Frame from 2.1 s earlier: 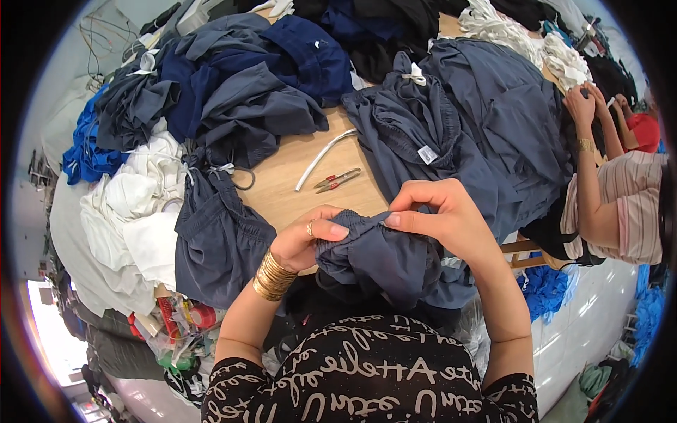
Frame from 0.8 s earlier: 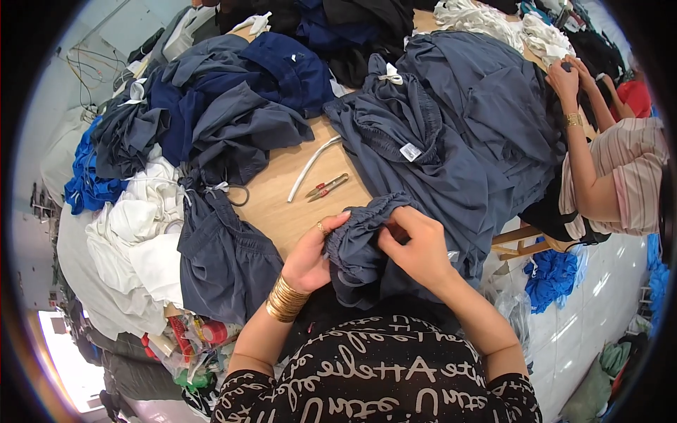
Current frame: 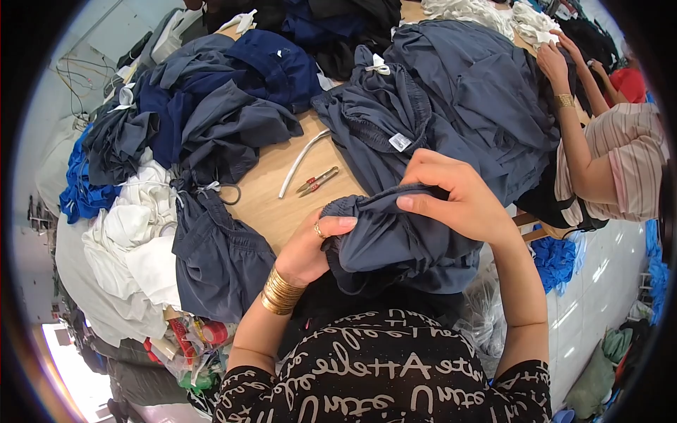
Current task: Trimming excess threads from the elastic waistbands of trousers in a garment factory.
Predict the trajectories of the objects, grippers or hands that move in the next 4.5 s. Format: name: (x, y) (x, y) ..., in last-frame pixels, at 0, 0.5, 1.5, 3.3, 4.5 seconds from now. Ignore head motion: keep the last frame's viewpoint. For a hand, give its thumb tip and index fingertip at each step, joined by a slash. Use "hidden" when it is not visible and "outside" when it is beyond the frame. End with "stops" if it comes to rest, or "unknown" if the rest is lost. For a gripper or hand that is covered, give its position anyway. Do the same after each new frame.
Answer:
grey trousers: (397, 241) (397, 240) (397, 246) (381, 251) (356, 261)
left hand: (348, 221)/(369, 208) (346, 215)/(374, 214) (363, 232)/(372, 221) (341, 256)/(349, 239) (363, 242)/(324, 170)
right hand: (403, 204)/(406, 192) (402, 174)/(404, 198) (428, 230)/(423, 222) (403, 249)/(387, 236) (340, 218)/(333, 207)

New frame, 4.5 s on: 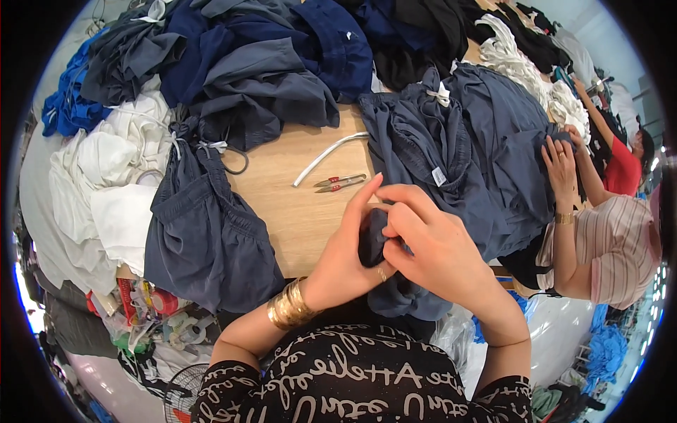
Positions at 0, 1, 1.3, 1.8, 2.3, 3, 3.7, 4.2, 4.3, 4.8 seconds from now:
grey trousers: (397, 288) (374, 278) (375, 279) (382, 280) (429, 275) (431, 279) (431, 284) (431, 292) (441, 292) (427, 286)
thin white tie strip: hidden (373, 101) (387, 68) (450, 176) (484, 211) (455, 234) (451, 234) (430, 262) (451, 255) (450, 248)
left hand: (396, 267)/(384, 185) (373, 234)/(364, 249) (369, 235)/(360, 249) (362, 222)/(360, 229) (446, 239)/(445, 225) (446, 238)/(443, 235) (442, 254)/(439, 246) (438, 256)/(431, 253) (442, 270)/(434, 265) (440, 255)/(439, 246)
right hand: (394, 242)/(397, 232) (370, 114)/(372, 108) (387, 69)/(385, 69) (436, 102)/(438, 104) (496, 187)/(491, 188) (474, 242)/(488, 236) (458, 254)/(463, 251) (450, 254)/(453, 249) (456, 248)/(461, 245) (456, 256)/(465, 257)

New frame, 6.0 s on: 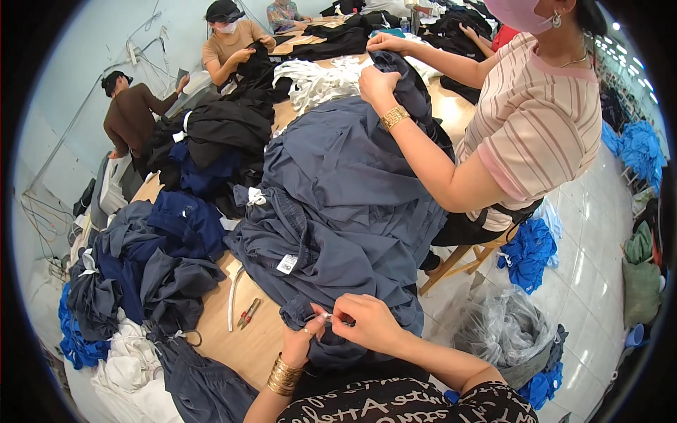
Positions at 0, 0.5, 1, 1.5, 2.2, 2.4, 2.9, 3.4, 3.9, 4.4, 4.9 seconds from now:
grey trousers: (336, 349) (345, 345) (335, 349) (342, 349) (341, 334) (335, 332) (318, 348) (325, 329) (333, 349) (345, 350) (353, 340)
thin white tie strip: (326, 316) (337, 307) (363, 265) (330, 292) (374, 319) (355, 295) (329, 291) (359, 295) (387, 299) (413, 301) (404, 324)
left hand: (323, 316)/(323, 314) (325, 316)/(327, 322) (317, 323)/(313, 331) (331, 329)/(333, 323) (321, 320)/(332, 329) (316, 307)/(329, 320) (298, 316)/(317, 322) (322, 318)/(333, 329) (326, 326)/(336, 325) (339, 325)/(341, 325) (371, 365)/(371, 355)
right hand: (337, 319)/(344, 315) (355, 291)/(352, 296) (366, 274)/(356, 264) (318, 324)/(318, 317) (349, 291)/(342, 287) (343, 284)/(336, 283) (321, 308)/(313, 304) (333, 302)/(328, 302) (333, 326)/(333, 317) (349, 345)/(354, 337) (366, 358)/(369, 350)

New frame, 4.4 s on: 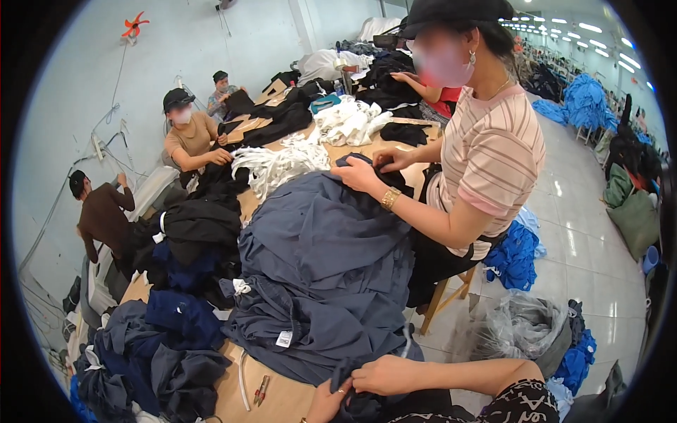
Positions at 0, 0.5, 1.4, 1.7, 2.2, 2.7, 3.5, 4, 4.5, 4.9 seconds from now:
grey trousers: (360, 400) (365, 391) (371, 416) (375, 413) (378, 406) (376, 407) (398, 390) (374, 395) (370, 391) (376, 389)
thin white tie strip: (406, 341) (406, 362) (407, 378) (391, 396) hidden hidden (374, 362) (383, 368) (395, 385) (399, 389)
left hand: (347, 381)/(349, 380) (390, 407)/(387, 400) (379, 401)/(383, 399) (375, 394)/(372, 391) (373, 377)/(381, 378) (378, 383)/(385, 379) (385, 394)/(392, 398) (388, 400)/(393, 402) (391, 398)/(391, 394) (394, 394)/(394, 392)
right hand: (361, 394)/(364, 386) (382, 402)/(382, 394) (379, 414)/(382, 406) (381, 396)/(385, 389) (380, 380)/(386, 376) (383, 387)/(387, 383) (394, 332)/(389, 334) (405, 396)/(402, 392) (401, 392)/(401, 389) (405, 388)/(402, 383)

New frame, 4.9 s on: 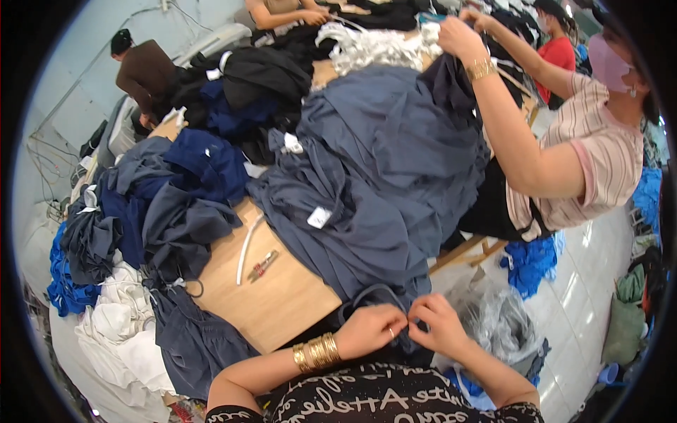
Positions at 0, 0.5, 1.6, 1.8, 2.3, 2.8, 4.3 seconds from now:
grey trousers: (386, 312) (394, 323) (401, 317) (404, 314) (380, 325) (383, 315) (385, 310)
thin white tie strip: (407, 323) (412, 307) (415, 309) (416, 308) (371, 304) (385, 290) (390, 313)
left hand: (401, 326)/(401, 323) (397, 315)/(399, 320) (391, 324)/(387, 325) (389, 320)/(386, 325) (397, 339)/(403, 342) (383, 327)/(385, 329) (379, 325)/(377, 322)
right hand: (413, 325)/(413, 318) (412, 322)/(414, 317) (443, 246)/(448, 267) (449, 247)/(453, 267) (385, 310)/(388, 323) (416, 287)/(422, 268) (391, 324)/(397, 322)

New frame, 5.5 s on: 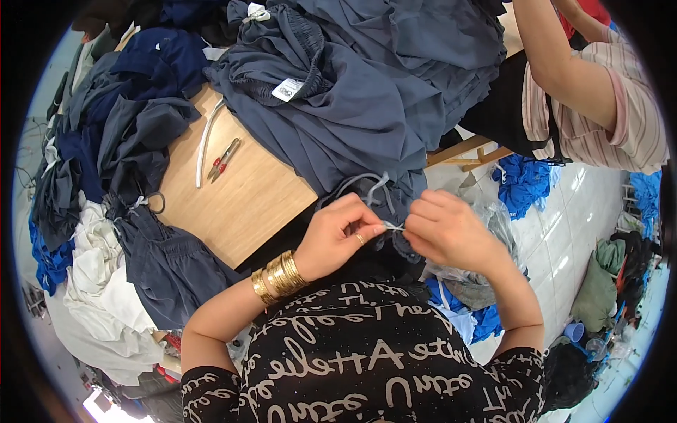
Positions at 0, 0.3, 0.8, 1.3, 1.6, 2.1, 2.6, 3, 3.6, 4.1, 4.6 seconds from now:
grey trousers: (381, 217) (382, 217) (360, 204) (98, 356) (171, 273) (168, 262) (156, 268) stops
thin white tie strip: (389, 222) (383, 217) (298, 196) hidden hidden hidden hidden hidden hidden hidden hidden
grey trousers with white label: (277, 63) (277, 63) (277, 63) (277, 63) (277, 63) (277, 63) (277, 63) (277, 63) (339, 92) (339, 117) (345, 110)
left hand: (380, 232)/(375, 228) (370, 231)/(364, 228) (311, 242)/(292, 178) (67, 283)/(63, 271) (130, 215)/(122, 219) (125, 216)/(121, 220) (118, 237)/(101, 239) (126, 226)/(110, 212) (275, 138)/(267, 112) (256, 113)/(240, 102) (274, 143)/(246, 118)
right hand: (414, 238)/(420, 232) (419, 233)/(425, 227) (387, 185)/(385, 174) (416, 104)/(409, 120) (361, 137)/(361, 143) (273, 182)/(269, 176) (240, 165)/(234, 158) (249, 143)/(237, 120) (418, 127)/(408, 107) (425, 169)/(411, 157) (439, 166)/(434, 150)

